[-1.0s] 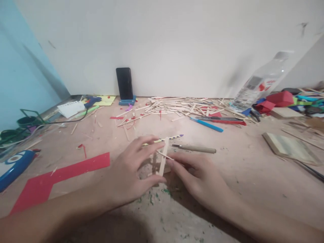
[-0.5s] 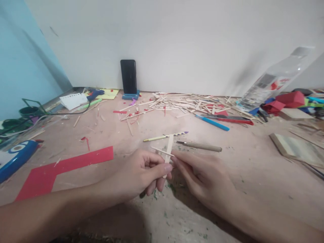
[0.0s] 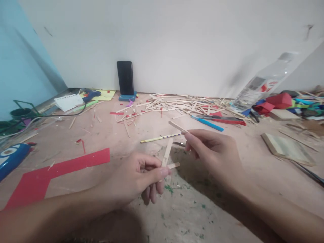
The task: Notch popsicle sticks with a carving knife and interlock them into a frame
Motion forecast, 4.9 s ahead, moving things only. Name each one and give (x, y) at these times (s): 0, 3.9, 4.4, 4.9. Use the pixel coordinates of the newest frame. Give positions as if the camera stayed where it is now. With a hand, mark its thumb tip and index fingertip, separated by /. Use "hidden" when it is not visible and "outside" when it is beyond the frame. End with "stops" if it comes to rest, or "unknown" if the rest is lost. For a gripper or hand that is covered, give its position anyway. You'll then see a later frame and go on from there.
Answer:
notched popsicle stick: (167, 155) (180, 191) (180, 191) (178, 195)
slotted popsicle stick: (180, 128) (180, 161) stops
wooden-handled carving knife: (180, 144) (198, 186) (208, 167) (215, 153)
left hand: (201, 171)/(199, 181) (187, 197)/(193, 197) (186, 198)/(191, 201) (190, 194)/(187, 204)
right hand: (213, 134)/(215, 150) (232, 195)/(210, 186) unknown

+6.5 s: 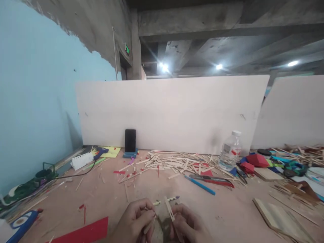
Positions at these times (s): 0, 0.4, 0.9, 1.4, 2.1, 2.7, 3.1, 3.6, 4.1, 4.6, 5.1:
slotted popsicle stick: hidden (171, 205) (175, 218) (174, 215) (173, 215) (175, 204) (180, 204) (177, 200) stops
notched popsicle stick: (151, 217) (157, 212) (164, 222) (167, 221) (164, 216) (160, 208) (163, 209) (166, 213) (166, 214) stops
left hand: (187, 205)/(183, 215) (186, 216)/(182, 222) (189, 227)/(181, 235) (190, 228)/(184, 232) (182, 219)/(185, 214) (182, 214)/(178, 215) (182, 217)/(178, 220) (184, 220)/(181, 225) stops

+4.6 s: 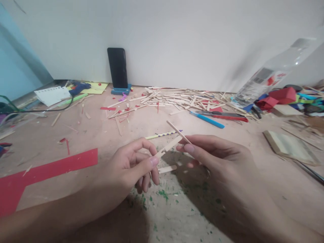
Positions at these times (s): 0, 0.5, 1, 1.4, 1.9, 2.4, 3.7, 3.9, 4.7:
notched popsicle stick: (164, 170) (164, 170) (164, 170) (164, 170) (164, 170) hidden (152, 138) stops
slotted popsicle stick: (180, 133) (180, 134) (168, 147) (170, 147) (168, 149) (171, 157) (179, 146) (178, 148) (176, 153)
notched popsicle stick: (165, 149) (164, 151) (167, 155) (170, 155) (168, 155) (169, 155) (173, 141) (171, 143) (170, 148)
left hand: (190, 156)/(184, 160) (190, 156)/(184, 160) (190, 157)/(186, 161) (191, 160)/(187, 163) (191, 160)/(196, 160) (190, 159)/(195, 161) (183, 141)/(182, 138) stops
right hand: (209, 143)/(210, 141) (206, 147)/(209, 145) (197, 167)/(200, 160) (196, 170)/(200, 160) (196, 168)/(198, 160) (196, 162)/(197, 161) (212, 140)/(213, 148) (210, 142)/(211, 148) (206, 148)/(211, 156)

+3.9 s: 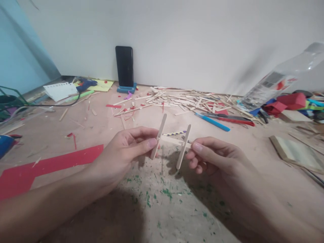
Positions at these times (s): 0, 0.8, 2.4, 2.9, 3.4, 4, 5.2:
notched popsicle stick: (159, 136) (161, 137) (175, 157) (176, 155) (154, 131) (159, 140) (173, 158)
slotted popsicle stick: (184, 147) (182, 152) (178, 168) (177, 169) (181, 154) (180, 153) (167, 162)
notched popsicle stick: (177, 142) (176, 147) (169, 164) (169, 164) (174, 148) (176, 146) (166, 152)
left hand: (189, 141)/(189, 137) (189, 142)/(191, 138) (197, 154)/(196, 153) (199, 156)/(196, 157) (186, 137)/(183, 133) (185, 146)/(187, 142) (189, 159)/(197, 165)
right hand: (217, 143)/(217, 149) (213, 149)/(217, 157) (206, 157)/(212, 169) (207, 159)/(209, 170) (214, 151)/(216, 162) (215, 149)/(213, 157) (202, 168)/(198, 178)

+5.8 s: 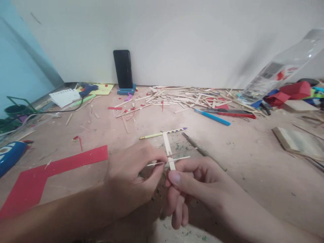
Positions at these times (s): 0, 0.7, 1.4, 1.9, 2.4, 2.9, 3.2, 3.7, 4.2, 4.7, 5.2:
notched popsicle stick: (166, 157) (175, 158) (174, 161) (170, 160) (175, 147) (175, 147) (175, 145) (174, 155) (171, 159) (172, 164) (173, 164)
slotted popsicle stick: (170, 161) (170, 165) (171, 167) (170, 168) (180, 152) (177, 151) (176, 149) (179, 154) (177, 154) (171, 167) (171, 164)
notched popsicle stick: (170, 155) (172, 159) (173, 161) (172, 161) (178, 149) (175, 151) (175, 150) (174, 154) (172, 155) (169, 158) (167, 157)
left hand: (188, 159)/(194, 163) (191, 164)/(190, 168) (194, 164)/(195, 181) (197, 165)/(195, 176) (191, 163)/(198, 163) (189, 157)/(191, 165) (189, 157)/(194, 161) (196, 168)/(192, 175) (192, 166)/(192, 162) (197, 175)/(190, 181) (189, 155)/(182, 161)
right hand: (196, 167)/(195, 199) (200, 169)/(202, 213) (201, 176)/(208, 215) (198, 179)/(201, 214) (201, 164)/(208, 189) (201, 166)/(208, 191) (201, 163)/(206, 188) (198, 165)/(198, 191) (195, 161)/(205, 182) (198, 167)/(198, 188) (195, 173)/(203, 181)

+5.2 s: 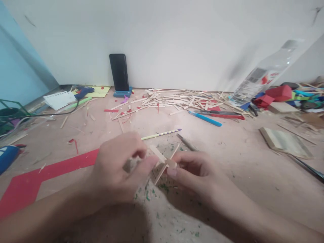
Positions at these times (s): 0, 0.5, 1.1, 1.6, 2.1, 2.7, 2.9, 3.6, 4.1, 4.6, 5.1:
notched popsicle stick: (168, 164) (169, 163) (166, 158) (164, 156) (161, 149) (157, 164) (154, 165) (142, 171) (142, 171) hidden hidden
slotted popsicle stick: (167, 165) (168, 165) (170, 167) (166, 160) (160, 149) (158, 155) (157, 157) (154, 167) stops
notched popsicle stick: (163, 158) (165, 163) (169, 159) (168, 157) (161, 147) (154, 157) (148, 162) (145, 173) stops
interlocked three-stick frame: hidden hidden hidden hidden hidden hidden hidden (156, 102) (157, 139) (162, 144) (168, 148)
left hand: (183, 155)/(177, 161) (190, 166)/(196, 164) (189, 163)/(195, 160) (190, 156)/(186, 165) (187, 163)/(182, 170) (193, 167)/(174, 179) (191, 171)/(169, 185) (181, 134)/(176, 145) (186, 147)/(185, 161) (184, 153)/(182, 166) (185, 154)/(190, 157)
right hand: (189, 172)/(197, 180) (191, 167)/(201, 178) (195, 163)/(199, 169) (197, 155)/(201, 169) (209, 144)/(202, 143) (212, 144)/(205, 148) (192, 121)/(191, 115) (191, 106)/(194, 102) (199, 149)/(200, 162) (205, 158)/(196, 157) (216, 157)/(202, 144)

